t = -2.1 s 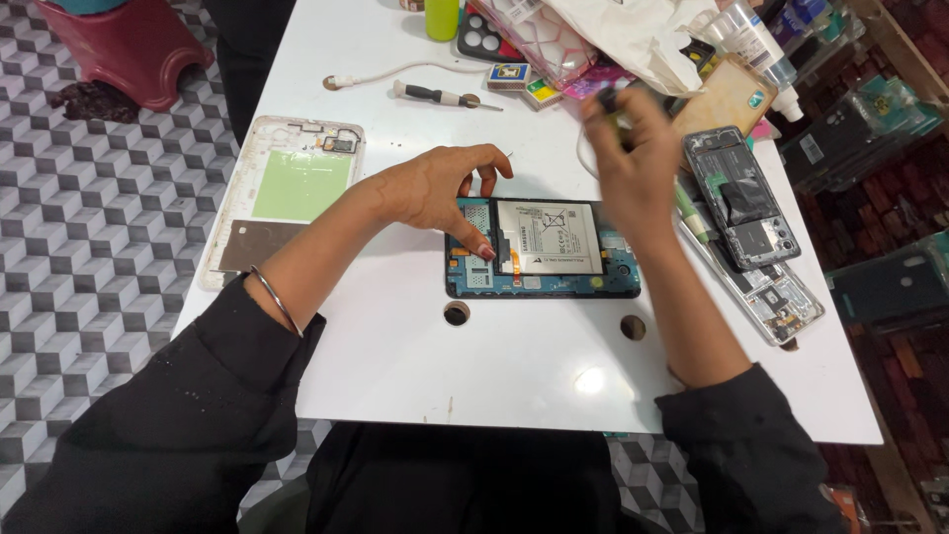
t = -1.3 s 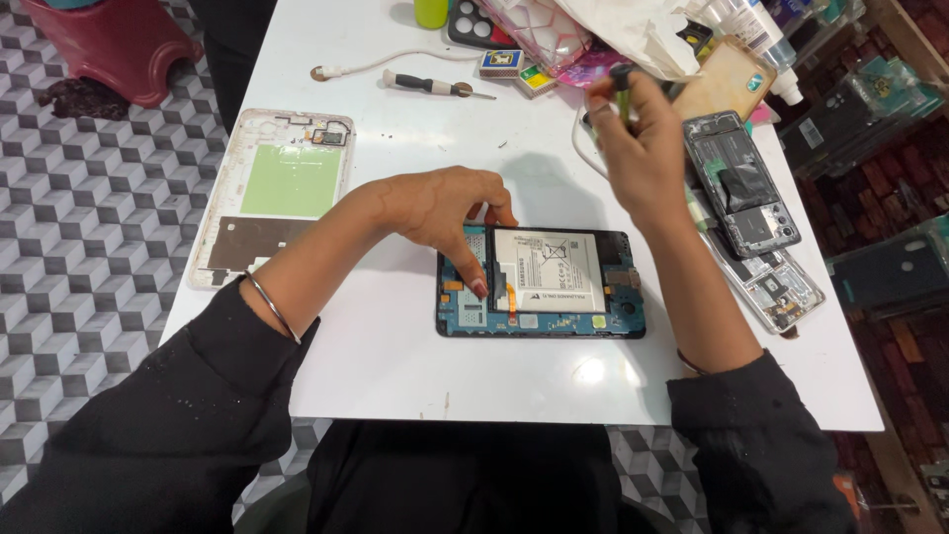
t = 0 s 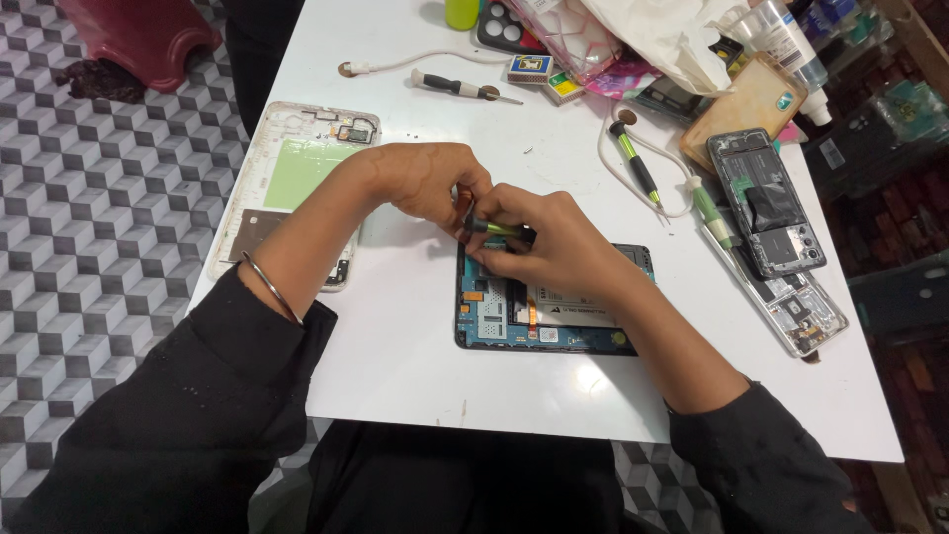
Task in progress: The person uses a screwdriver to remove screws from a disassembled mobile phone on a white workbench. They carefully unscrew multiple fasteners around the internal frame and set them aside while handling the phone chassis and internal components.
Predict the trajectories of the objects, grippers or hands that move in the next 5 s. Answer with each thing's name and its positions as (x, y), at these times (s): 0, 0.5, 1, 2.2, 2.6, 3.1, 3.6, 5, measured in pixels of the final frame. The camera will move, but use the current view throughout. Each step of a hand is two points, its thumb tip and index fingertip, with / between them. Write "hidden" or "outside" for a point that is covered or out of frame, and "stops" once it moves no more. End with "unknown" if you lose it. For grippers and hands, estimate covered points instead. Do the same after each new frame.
green and black screwdriver: (507, 231) (498, 239) (512, 214) (509, 202) (503, 207) (496, 218) (501, 215) (500, 198)
left hand: (455, 238)/(474, 225) (452, 239)/(464, 226) (459, 246)/(465, 227) (462, 247)/(487, 230) (461, 247)/(478, 227) (462, 246)/(465, 228) (466, 248)/(471, 231) (394, 123)/(385, 111)
right hand: (478, 257)/(475, 218) (477, 261)/(475, 234) (490, 224)/(485, 205) (524, 192)/(548, 155) (515, 208)/(538, 172) (498, 228)/(522, 193) (494, 219)/(531, 194) (491, 218)/(527, 157)

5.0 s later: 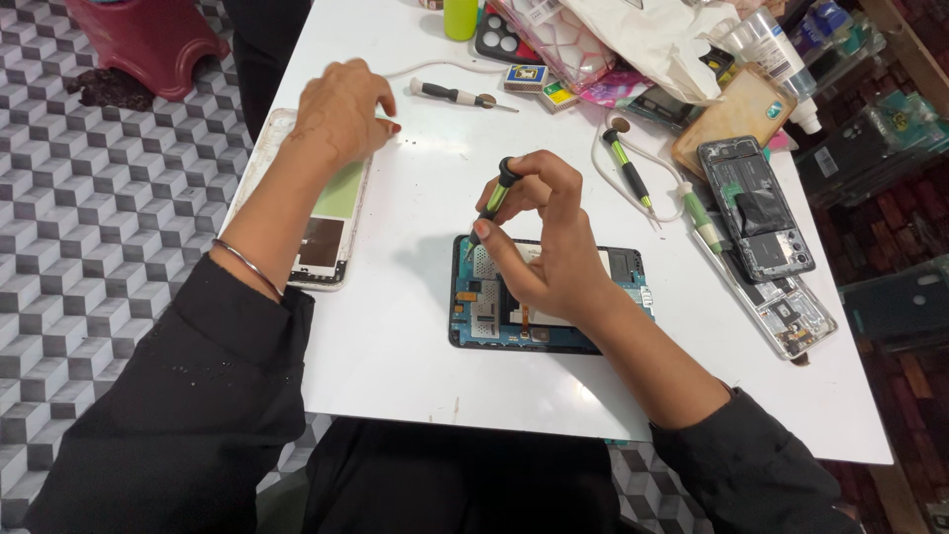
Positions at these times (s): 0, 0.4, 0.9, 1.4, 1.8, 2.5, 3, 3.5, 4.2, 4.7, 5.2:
green and black screwdriver: (492, 205) (492, 206) (491, 205) (490, 204) (489, 204) (489, 205) (491, 203) (482, 213) (479, 229) (482, 229) (514, 199)
left hand: (393, 131)/(385, 120) (376, 153)/(360, 122) (374, 143)/(372, 136) (373, 137)/(368, 123) (383, 132)/(404, 107) (411, 161)/(420, 167) (408, 159)/(419, 160) (444, 152)/(430, 160) (449, 259)/(445, 249) stops
right hand: (484, 224)/(518, 164) (486, 226)/(514, 168) (484, 225)/(514, 168) (484, 224)/(514, 164) (484, 226)/(514, 165) (484, 229)/(511, 166) (486, 226)/(513, 164) (476, 232)/(500, 183) (471, 252)/(506, 202) (474, 255)/(507, 199) (499, 211)/(542, 159)

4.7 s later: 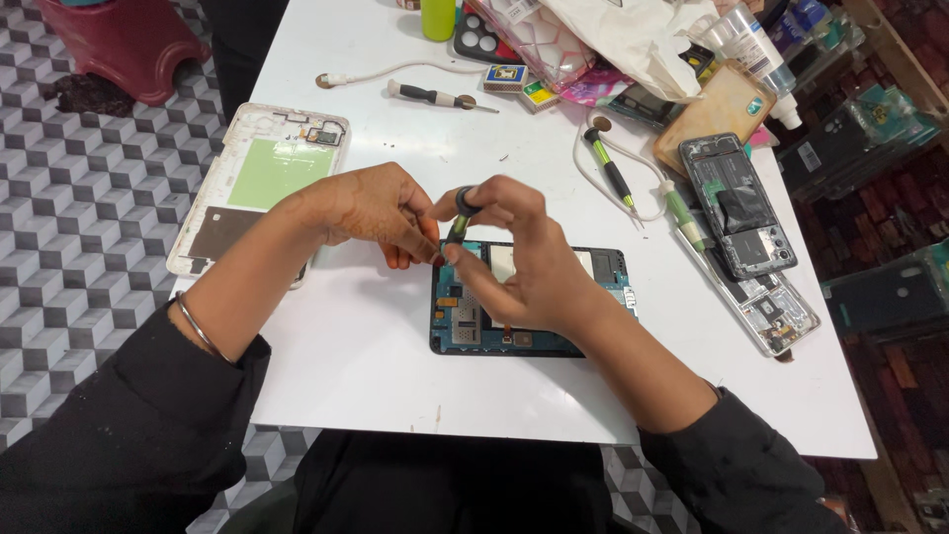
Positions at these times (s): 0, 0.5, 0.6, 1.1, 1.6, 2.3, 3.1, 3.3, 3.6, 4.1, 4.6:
green and black screwdriver: (458, 228) (490, 198) (488, 199) (514, 195) (499, 231) (513, 244) (578, 202) (605, 202) (607, 201) (606, 191) (607, 182)
left hand: (428, 263)/(426, 252) (430, 265)/(426, 255) (432, 264)/(428, 255) (455, 217)/(452, 207) (454, 238)/(455, 228) (463, 234)/(456, 230) (479, 365)/(520, 277) (478, 364)/(520, 282) (481, 364)/(522, 279) (481, 363)/(532, 259) (478, 363)/(532, 256)
right hand: (452, 255)/(481, 198) (476, 210)/(515, 157) (475, 213)/(513, 159) (479, 213)/(502, 150) (468, 233)/(467, 215) (488, 236)/(474, 212) (545, 166)/(544, 168) (556, 167)/(557, 164) (546, 175)/(547, 167) (544, 165)/(548, 163) (544, 159)/(550, 150)

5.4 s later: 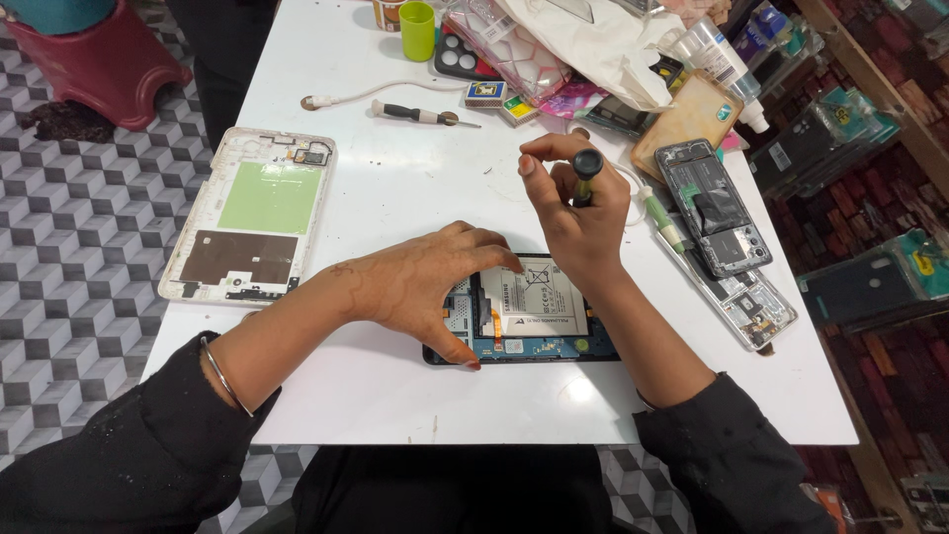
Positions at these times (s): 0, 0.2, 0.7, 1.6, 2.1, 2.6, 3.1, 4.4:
green and black screwdriver: (583, 184) (581, 182) (581, 181) (653, 125) (699, 243) (691, 258) (673, 271) (812, 249)
left hand: (465, 374)/(512, 273) (466, 375)/(514, 274) (468, 373)/(513, 274) (473, 376)/(514, 271) (592, 347)/(592, 276) (606, 374)/(614, 321) (598, 379)/(609, 328) (598, 383)/(613, 329)
right hand: (525, 161)/(530, 155) (525, 161)/(528, 159) (529, 157)/(530, 150) (611, 114)/(614, 111) (648, 260)/(649, 251) (649, 284)/(640, 276) (632, 291)/(627, 274) (806, 219)/(765, 258)

